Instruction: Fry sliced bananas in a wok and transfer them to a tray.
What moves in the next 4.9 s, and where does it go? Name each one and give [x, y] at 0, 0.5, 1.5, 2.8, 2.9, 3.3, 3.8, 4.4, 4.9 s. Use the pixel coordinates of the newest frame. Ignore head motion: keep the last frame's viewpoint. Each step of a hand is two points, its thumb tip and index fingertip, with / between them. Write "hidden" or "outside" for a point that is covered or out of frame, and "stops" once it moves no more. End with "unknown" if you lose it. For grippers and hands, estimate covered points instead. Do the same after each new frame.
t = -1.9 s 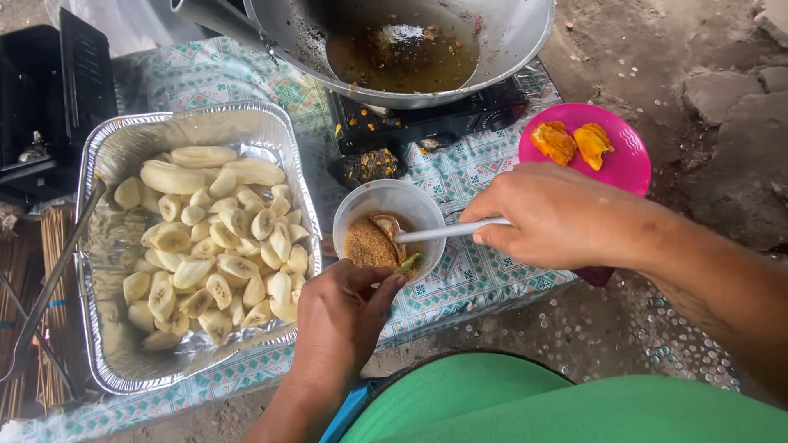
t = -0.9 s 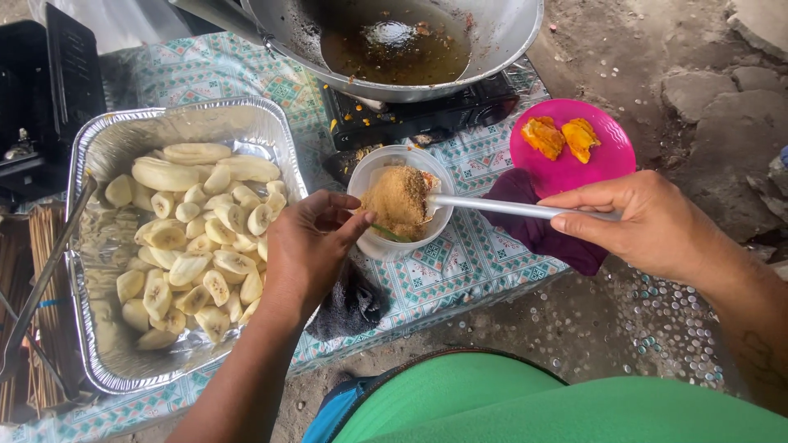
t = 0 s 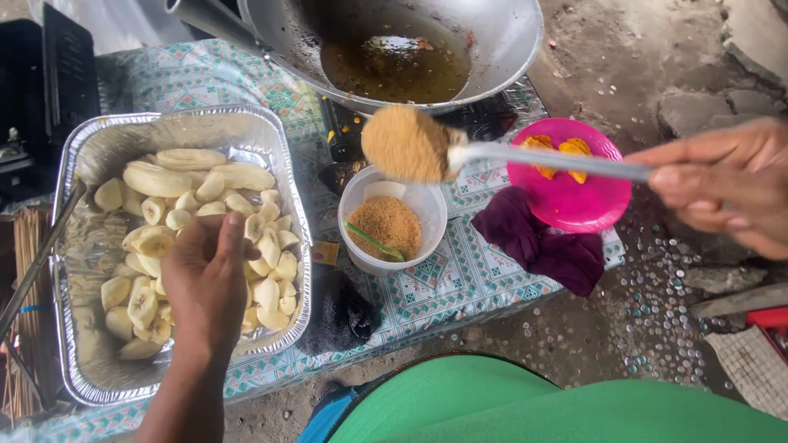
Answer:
long grey serving spoon: [517, 154] [466, 45] [486, 35] [487, 60] [506, 52] [463, 53] [481, 57] [488, 67] [457, 70]
left hand: [236, 216]/[243, 225] [153, 287]/[165, 292] [137, 315]/[138, 319] [354, 271]/[324, 248] [353, 274]/[325, 250] [370, 260]/[317, 222] [315, 244]/[264, 212] [328, 247]/[277, 207] [351, 254]/[287, 202]
right hand: [666, 178]/[632, 168] [536, 41]/[530, 31] [554, 40]/[533, 23] [556, 56]/[531, 40] [572, 52]/[550, 35] [531, 51]/[504, 34] [551, 51]/[524, 35] [556, 65]/[532, 49] [520, 68]/[495, 54]

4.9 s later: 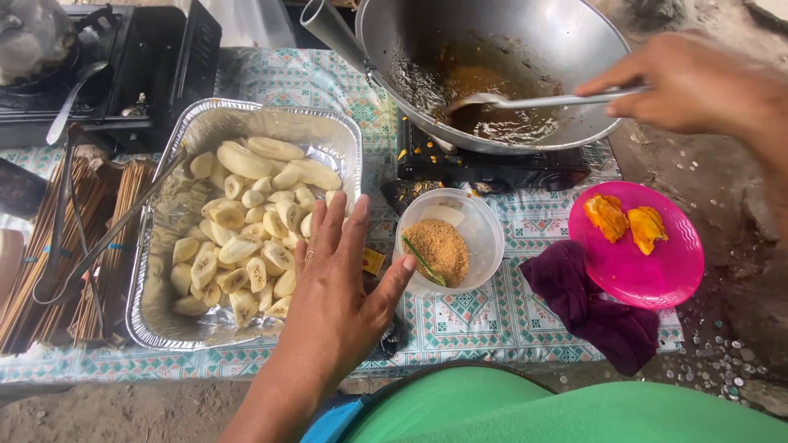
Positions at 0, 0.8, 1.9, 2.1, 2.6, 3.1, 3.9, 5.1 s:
long grey serving spoon: [542, 102] [545, 83] [593, 124] [542, 106] [593, 79] [561, 84] [520, 87] [551, 86]
left hand: [410, 261]/[359, 199] [429, 262]/[374, 186] [415, 254]/[368, 180] [401, 250]/[360, 175] [371, 254]/[337, 180] [370, 257]/[332, 183] [396, 261]/[350, 189] [397, 258]/[353, 187]
right hand: [610, 111]/[585, 93] [604, 98]/[581, 78] [671, 117]/[638, 98] [617, 121]/[589, 100] [675, 77]/[661, 73] [652, 88]/[633, 82] [605, 89]/[587, 83] [630, 80]/[613, 72]

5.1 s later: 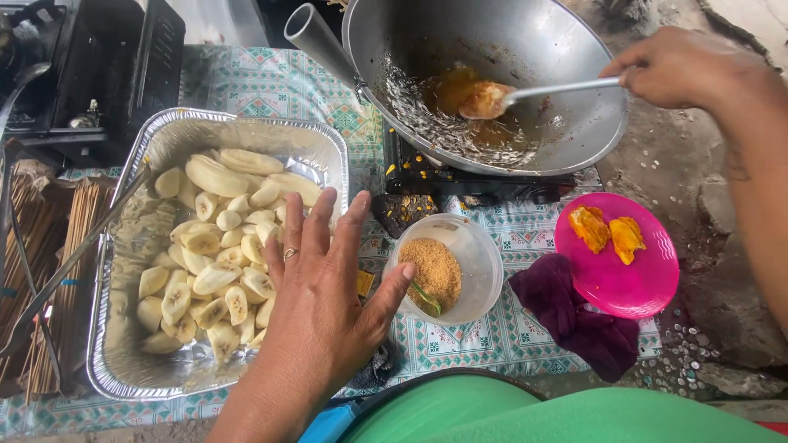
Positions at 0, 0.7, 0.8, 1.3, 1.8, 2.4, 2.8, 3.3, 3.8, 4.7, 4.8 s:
long grey serving spoon: [542, 90] [520, 94] [539, 81] [554, 101] [563, 65] [519, 93] [543, 119] [440, 114] [469, 66] [486, 112] [471, 93]
left hand: [408, 273]/[358, 198] [412, 274]/[364, 195] [413, 274]/[364, 196] [421, 272]/[377, 194] [423, 270]/[381, 196] [417, 270]/[382, 196] [407, 254]/[392, 174] [405, 254]/[407, 182] [396, 229]/[395, 160] [385, 244]/[387, 175] [385, 246]/[385, 175]
right hand: [619, 86]/[601, 77] [590, 94]/[582, 80] [605, 87]/[601, 71] [625, 103]/[623, 88] [626, 78]/[629, 69] [592, 102]/[591, 89] [609, 128]/[608, 114] [509, 129]/[503, 108] [523, 97]/[521, 79] [573, 126]/[546, 106] [550, 106]/[527, 87]

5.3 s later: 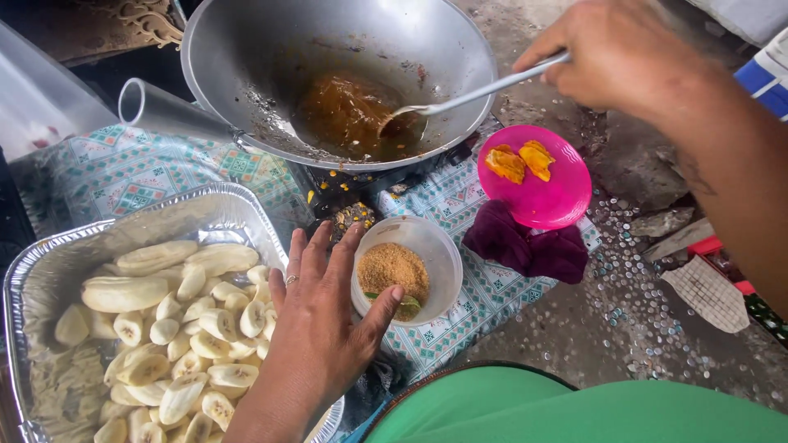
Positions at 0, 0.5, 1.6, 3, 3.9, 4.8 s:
long grey serving spoon: [465, 98] [426, 53] [471, 60] [477, 58] [508, 7] [650, 38]
left hand: [400, 294]/[358, 221] [407, 301]/[358, 232] [413, 305]/[364, 234] [418, 315]/[374, 238] [609, 187]/[557, 165] [573, 57]/[583, 67]
right hand: [546, 75]/[517, 59] [498, 50]/[486, 31] [547, 63]/[532, 42] [546, 91]/[538, 68] [571, 56]/[558, 27] [689, 151]/[705, 88]

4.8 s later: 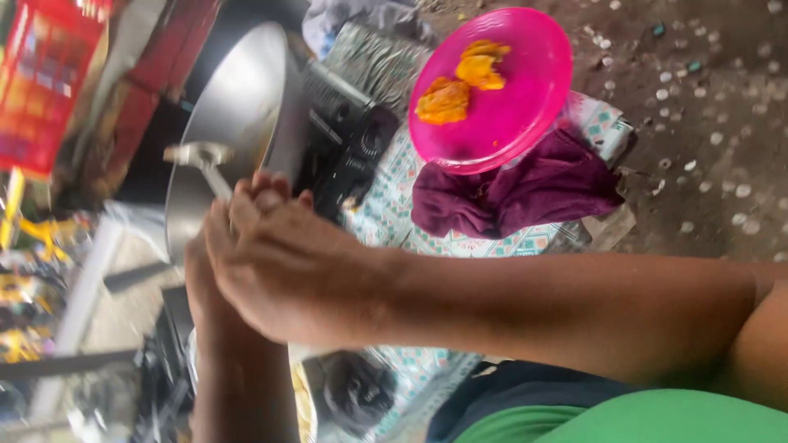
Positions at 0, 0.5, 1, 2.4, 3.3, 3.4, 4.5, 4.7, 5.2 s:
long grey serving spoon: [217, 180] [194, 234] [150, 276] [238, 201] [293, 346] [300, 348] [378, 292] [305, 257] [238, 207]
left hand: [219, 205]/[251, 185] [209, 240]/[235, 230] [201, 280]/[220, 270] [246, 366]/[247, 344] [295, 397]/[294, 382] [299, 396]/[297, 377] [277, 407]/[286, 394] [280, 409]/[287, 394] [274, 421]/[281, 404]
right hand: [255, 277]/[236, 219] [252, 323]/[206, 264] [216, 355]/[147, 315] [260, 212]/[271, 199] [310, 363]/[315, 339] [315, 360]/[323, 339] [397, 280]/[409, 285] [331, 248]/[344, 260] [256, 194]/[253, 182]

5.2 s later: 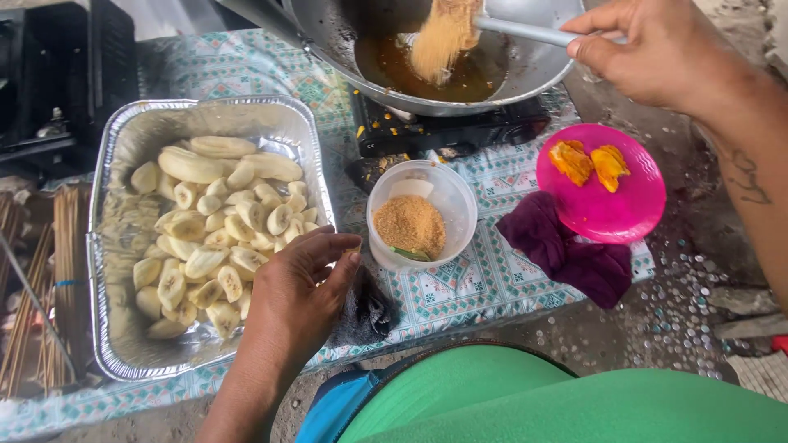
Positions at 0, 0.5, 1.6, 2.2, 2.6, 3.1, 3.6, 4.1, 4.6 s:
long grey serving spoon: [507, 28] [499, 59] [481, 48] [506, 56] [482, 27] [517, 48] [512, 57] [494, 63] [451, 34]
left hand: [355, 258]/[354, 244] [362, 258]/[358, 243] [361, 251]/[361, 234] [360, 252]/[359, 238] [368, 250]/[367, 235] [378, 257]/[372, 238] [372, 258]/[367, 242] [368, 261]/[363, 243] [378, 259]/[374, 241]
right hand: [574, 48]/[563, 34] [567, 57]/[553, 43] [552, 31]/[549, 40] [589, 27]/[586, 30] [559, 9]/[548, 11] [593, 25]/[594, 27] [586, 31]/[587, 37] [571, 33]/[571, 36] [508, 26]/[510, 28]

